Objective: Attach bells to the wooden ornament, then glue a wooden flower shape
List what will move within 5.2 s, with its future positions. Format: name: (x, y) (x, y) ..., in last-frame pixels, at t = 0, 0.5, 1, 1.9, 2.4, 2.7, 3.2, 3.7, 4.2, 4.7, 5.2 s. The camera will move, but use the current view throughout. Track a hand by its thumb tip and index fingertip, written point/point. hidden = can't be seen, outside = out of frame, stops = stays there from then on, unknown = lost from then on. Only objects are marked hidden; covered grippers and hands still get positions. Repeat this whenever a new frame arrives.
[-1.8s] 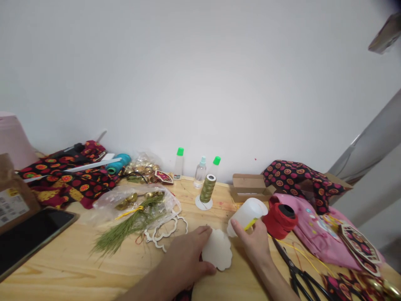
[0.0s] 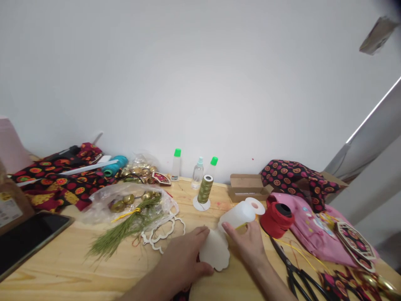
white glue bottle with yellow label: (237, 217) (236, 217) (236, 221) (235, 218) (237, 217) (236, 220) (239, 219) (231, 203) (234, 209) (243, 213) (244, 212)
left hand: (209, 272)/(211, 233) (209, 272)/(211, 233) (209, 272)/(212, 231) (205, 260)/(210, 231) (199, 258)/(204, 226) (203, 262)/(207, 227) (204, 263)/(207, 228) (206, 262)/(210, 235) (206, 261)/(214, 242) stops
right hand: (226, 221)/(228, 219) (224, 222)/(227, 220) (224, 224)/(229, 216) (224, 225)/(232, 214) (224, 227)/(234, 214) (223, 230)/(233, 218) (225, 225)/(236, 219) (221, 209)/(231, 209) (223, 215)/(231, 212) (231, 216)/(237, 213) (231, 215)/(237, 213)

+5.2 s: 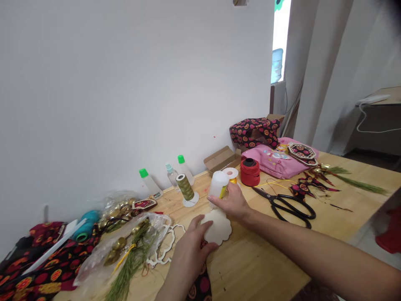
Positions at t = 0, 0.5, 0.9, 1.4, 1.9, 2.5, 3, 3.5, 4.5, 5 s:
left hand: (212, 242)/(213, 222) (213, 245)/(214, 224) (214, 246)/(213, 223) (209, 248)/(210, 223) (206, 248)/(209, 223) (206, 251)/(211, 223) (211, 253)/(215, 227) (215, 250)/(216, 226) (217, 247)/(217, 226) (217, 247)/(217, 225)

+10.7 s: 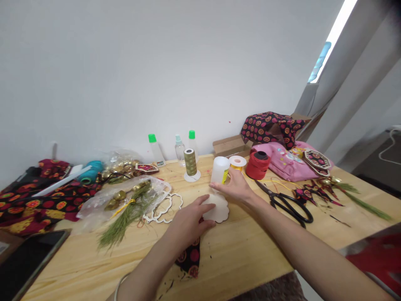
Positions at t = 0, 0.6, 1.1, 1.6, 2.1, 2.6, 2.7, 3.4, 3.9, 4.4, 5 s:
right hand: (211, 184)/(215, 174) (210, 184)/(218, 179) (211, 182)/(218, 179) (211, 182)/(218, 178) (212, 182)/(219, 177) (214, 177)/(219, 172) (215, 175)/(220, 170) (213, 179)/(220, 175) (210, 182)/(216, 177) stops

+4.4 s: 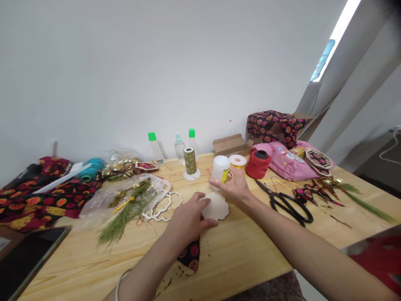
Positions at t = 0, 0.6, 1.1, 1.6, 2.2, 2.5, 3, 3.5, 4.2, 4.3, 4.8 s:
left hand: (216, 220)/(213, 203) (216, 221)/(213, 202) (213, 220)/(211, 202) (212, 219)/(210, 203) (212, 219)/(210, 202) (212, 220)/(210, 201) (203, 219)/(202, 196) (205, 219)/(206, 199) stops

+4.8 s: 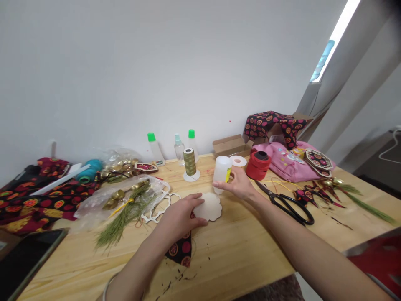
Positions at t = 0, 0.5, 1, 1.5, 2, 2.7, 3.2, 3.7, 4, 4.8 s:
white glue bottle with yellow label: (222, 172) (222, 173) (228, 167) (229, 176) (231, 174) (229, 175) (229, 177) (231, 178) (232, 179) (230, 181)
right hand: (214, 183)/(218, 177) (215, 185)/(218, 178) (217, 175)/(222, 172) (221, 181)/(225, 179) (221, 183)/(224, 180) (220, 186)/(224, 183) (221, 188)/(223, 186) (222, 189)/(223, 186) (223, 190)/(224, 187) (222, 192)/(219, 183)

